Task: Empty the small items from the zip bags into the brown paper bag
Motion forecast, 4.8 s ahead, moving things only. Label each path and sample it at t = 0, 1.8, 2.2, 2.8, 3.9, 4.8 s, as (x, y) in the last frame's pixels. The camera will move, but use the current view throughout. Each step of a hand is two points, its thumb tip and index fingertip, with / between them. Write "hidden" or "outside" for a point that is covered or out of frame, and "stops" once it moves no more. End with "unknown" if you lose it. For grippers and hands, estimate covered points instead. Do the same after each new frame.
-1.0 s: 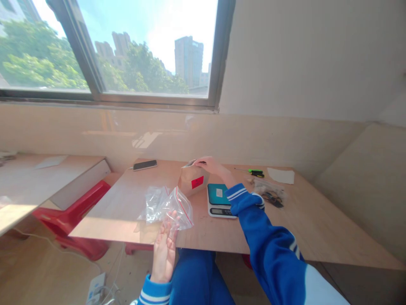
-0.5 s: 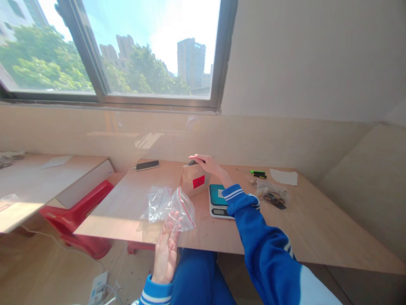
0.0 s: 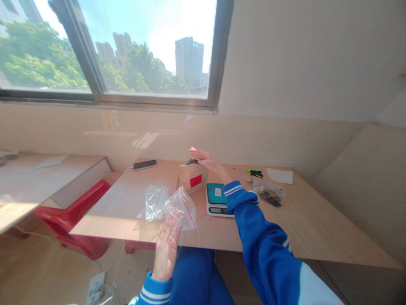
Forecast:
clear zip bag with red seal: (181, 210) (159, 199) (158, 203) stops
clear zip bag with red seal: (270, 196) hidden (271, 195) (217, 201) (209, 212) (218, 215)
left hand: (172, 225)/(173, 212) (152, 205)/(145, 200) (172, 210)/(172, 203) (219, 212)/(221, 218) (216, 213)/(213, 226) (204, 208)/(205, 201)

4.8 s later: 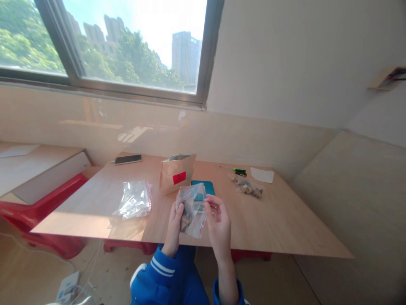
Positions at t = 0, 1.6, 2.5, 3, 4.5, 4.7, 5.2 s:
clear zip bag with red seal: (192, 211) (183, 205) (179, 200) (176, 198) (170, 196) stops
left hand: (182, 204)/(185, 198) (172, 208)/(178, 196) (172, 205)/(171, 199) (173, 205)/(172, 196) (161, 202)/(164, 191) (161, 204)/(164, 192) (168, 206)/(166, 190)
right hand: (206, 203)/(208, 198) (181, 209)/(179, 193) (180, 200)/(178, 195) (176, 199)/(175, 194) (178, 161)/(175, 160) (176, 160)/(176, 162) (181, 198)/(174, 189)

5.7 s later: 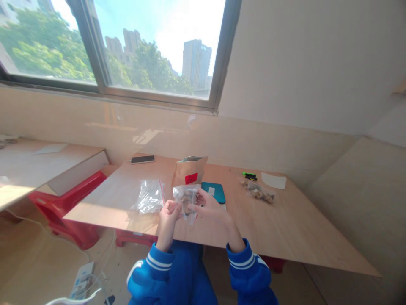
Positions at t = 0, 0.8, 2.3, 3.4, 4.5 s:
clear zip bag with red seal: (187, 202) (172, 196) (186, 202) hidden (153, 191)
clump of dried dark pieces: (197, 200) (196, 149) hidden hidden hidden
left hand: (182, 204)/(178, 208) (166, 199)/(162, 199) (184, 203)/(181, 204) unknown
right hand: (188, 207)/(186, 195) (195, 153)/(196, 150) (190, 201)/(190, 201) (197, 190)/(194, 188) (214, 215)/(209, 212)

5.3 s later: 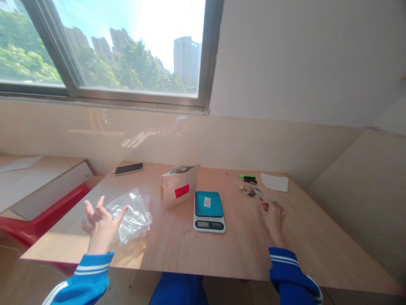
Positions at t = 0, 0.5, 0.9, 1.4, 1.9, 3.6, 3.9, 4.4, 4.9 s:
clear zip bag with white label: (263, 203) (266, 244) (213, 273) (186, 270) (194, 270) (220, 271) (212, 266) (206, 259) (206, 252)
left hand: (126, 206)/(104, 199) (154, 216)/(156, 208) (201, 261)/(200, 268) (195, 260)/(195, 262) (205, 263)/(209, 267) (197, 253)/(203, 235) (194, 246)/(194, 231) (198, 259)/(200, 237) (198, 258)/(203, 244)
right hand: (263, 203)/(262, 205) (287, 224)/(284, 221) (229, 227)/(231, 220) (190, 254)/(191, 249) (206, 251)/(202, 252) (245, 239)/(243, 237) (232, 247)/(230, 243) (208, 253)/(217, 229) (201, 250)/(207, 231)

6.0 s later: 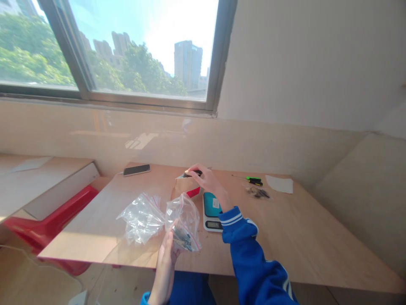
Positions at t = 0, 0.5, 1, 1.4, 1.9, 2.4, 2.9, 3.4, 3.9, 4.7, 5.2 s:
clear zip bag with white label: (183, 224) (187, 223) (196, 234) (194, 238) (193, 230) (184, 228) (171, 227) (160, 227) (174, 221) (151, 219) (147, 212)
handful of dried brown pieces: hidden hidden hidden hidden hidden (207, 227) (207, 168) (195, 171) stops
left hand: (170, 233)/(175, 223) (175, 242)/(179, 221) (190, 243)/(188, 240) (185, 241)/(183, 248) (182, 239)/(181, 227) (178, 239)/(175, 227) (163, 242)/(160, 230) (152, 241)/(149, 231) (169, 245)/(161, 227) (138, 216)/(136, 206) (153, 211)/(151, 205)
right hand: (192, 173)/(188, 174) (208, 207)/(201, 209) (203, 239)/(194, 233) (200, 242)/(192, 228) (197, 244)/(200, 231) (206, 234)/(204, 218) (211, 174)/(215, 165) (195, 176)/(188, 161) (180, 236)/(187, 216) (204, 243)/(204, 226) (251, 191)/(251, 186)

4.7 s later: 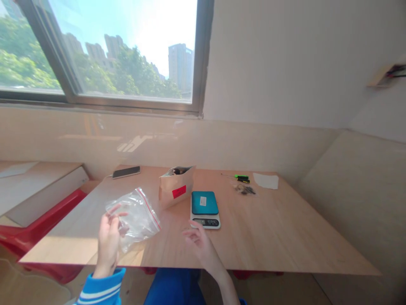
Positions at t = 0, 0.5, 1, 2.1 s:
clear zip bag with white label: (134, 218) (131, 211) (133, 216) (126, 223)
small zip bag of dried pieces: (244, 189) (244, 188) (243, 194) (185, 250)
left hand: (121, 215)/(120, 206) (138, 210)/(136, 205) (133, 213)/(133, 214) (190, 249)/(189, 254)
right hand: (186, 238)/(188, 223) (237, 188)/(238, 183) (242, 195)/(244, 191) (200, 241)/(201, 239)

